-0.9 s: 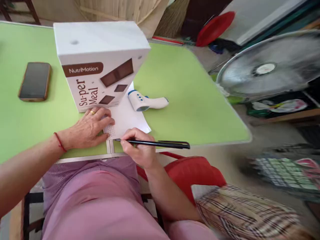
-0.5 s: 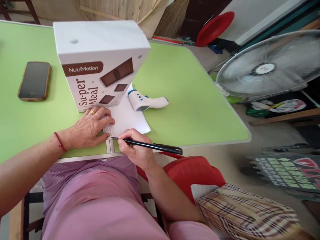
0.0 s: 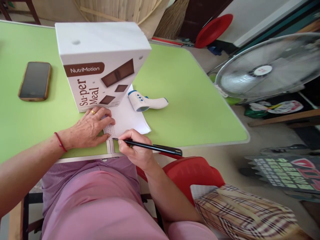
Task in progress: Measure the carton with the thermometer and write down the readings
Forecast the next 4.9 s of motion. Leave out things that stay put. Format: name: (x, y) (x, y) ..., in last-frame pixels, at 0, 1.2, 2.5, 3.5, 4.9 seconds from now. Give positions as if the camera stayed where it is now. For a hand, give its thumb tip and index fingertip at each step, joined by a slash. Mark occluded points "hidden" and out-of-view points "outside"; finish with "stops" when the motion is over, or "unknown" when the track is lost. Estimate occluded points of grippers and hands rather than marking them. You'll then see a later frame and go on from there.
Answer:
white Super Meal carton: (101, 66) (101, 66) (101, 66) (101, 66) (76, 57)
black pen: (148, 146) (150, 145) (150, 144) (149, 143) (127, 171)
stack of white paper sheets with writing: (127, 122) (127, 122) (127, 122) (127, 122) (111, 127)
left hand: (108, 132)/(112, 125) (108, 132)/(112, 126) (107, 133)/(112, 126) (108, 133)/(112, 126) (87, 98)/(77, 85)
right hand: (120, 141)/(120, 144) (121, 139)/(122, 141) (122, 139)/(123, 142) (122, 138)/(122, 141) (108, 163)/(104, 149)

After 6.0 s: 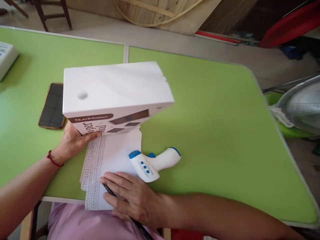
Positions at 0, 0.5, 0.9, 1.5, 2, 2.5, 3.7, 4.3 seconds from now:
white Super Meal carton: (115, 103) (122, 100) (123, 102) (116, 96) (118, 95) (118, 94) (116, 92) (120, 97)
white and blue infrared thermometer: (154, 164) (154, 164) (143, 168) (131, 135) (126, 138) (125, 138) (121, 138) (151, 139)
black pen: (126, 210) (124, 206) (87, 153) stops
stack of white paper sheets with writing: (113, 167) (110, 175) stops
left hand: (103, 134)/(98, 123) (109, 126)/(104, 113) (106, 124)/(103, 111) (103, 116)/(100, 98) (106, 121)/(102, 106) (105, 119)/(103, 111) (102, 119)/(100, 101) (102, 120)/(100, 98)
right hand: (110, 214)/(105, 196) (112, 185)/(105, 177) (151, 162)/(131, 147) (116, 151)/(118, 149) (111, 149)/(117, 148) (109, 147)/(117, 151) (115, 152)/(118, 142) (116, 151)/(100, 147)

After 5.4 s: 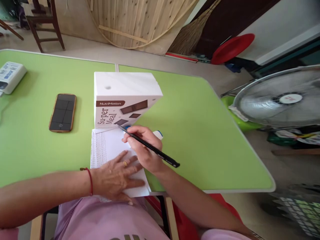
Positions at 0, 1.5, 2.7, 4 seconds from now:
black pen: (149, 147) (135, 136) stops
left hand: (135, 201)/(142, 182) (139, 184)/(138, 182) (137, 181)/(136, 178) (137, 180)/(136, 177)
right hand: (127, 137)/(127, 133) (115, 131)/(117, 135) stops

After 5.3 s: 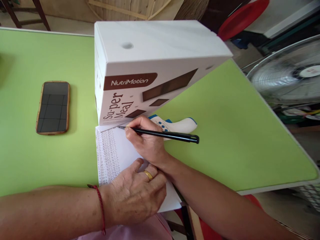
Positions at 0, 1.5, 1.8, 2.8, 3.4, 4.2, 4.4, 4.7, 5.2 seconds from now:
white Super Meal carton: (150, 72) (150, 72) (150, 72) (150, 72) (150, 72) (150, 72) (150, 72) (150, 72) (131, 80)
white and blue infrared thermometer: (173, 126) (173, 126) (173, 126) (173, 126) (157, 125) (188, 138) (203, 141) (191, 124) (164, 119)
black pen: (159, 134) (157, 134) (163, 136) (150, 156) (141, 160) stops
left hand: (161, 191)/(158, 184) (160, 191)/(157, 184) (160, 192)/(157, 184) (151, 196)/(147, 191) (153, 218)/(151, 189) (149, 209)/(142, 185) (146, 208)/(143, 187) (144, 205)/(151, 191) (124, 115)/(100, 84)
right hand: (128, 127)/(130, 133) (127, 127)/(130, 133) (128, 128)/(130, 133) (142, 138)/(130, 133) (167, 130)/(153, 113) (159, 155)/(155, 138) (166, 156)/(163, 138) (151, 142)/(154, 132) (136, 130)/(139, 121)

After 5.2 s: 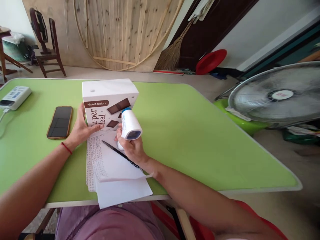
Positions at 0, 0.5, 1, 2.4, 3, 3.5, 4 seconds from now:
white Super Meal carton: (109, 105) (111, 103) (105, 98) (109, 95) (106, 94) (109, 104) (112, 107)
white and blue infrared thermometer: (130, 127) (128, 128) (124, 127) (125, 128) (126, 128) (131, 130) (124, 148)
left hand: (106, 125)/(93, 108) (105, 115)/(101, 112) (100, 112)/(99, 111) (104, 114)/(98, 107) (101, 114)/(96, 107) (102, 128)/(100, 115) (99, 139)/(96, 114)
right hand: (116, 136)/(119, 131) (115, 138)/(117, 136) (116, 138)/(116, 135) (115, 138)/(116, 136) (115, 138)/(117, 134) (117, 139)/(120, 135) (136, 155)/(128, 147)

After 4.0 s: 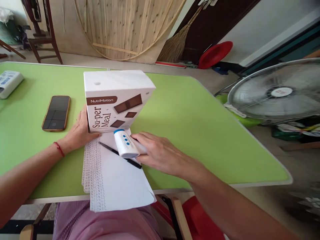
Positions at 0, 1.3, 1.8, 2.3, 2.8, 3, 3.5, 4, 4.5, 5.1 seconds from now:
white Super Meal carton: (117, 101) (124, 95) stops
white and blue infrared thermometer: (128, 145) (145, 135) stops
black pen: (120, 155) (128, 154) (136, 143) (134, 141) (132, 141) (132, 141) (133, 141) (134, 141) stops
left hand: (100, 134)/(98, 108) (96, 133)/(96, 115) (95, 132)/(96, 114) (96, 134)/(97, 113) stops
right hand: (139, 152)/(132, 144) (108, 147)/(108, 144) (113, 139)/(112, 137) (113, 136)/(112, 137) (112, 135)/(112, 137) (112, 136)/(112, 137) (113, 135)/(113, 137) (114, 136)/(113, 137) stops

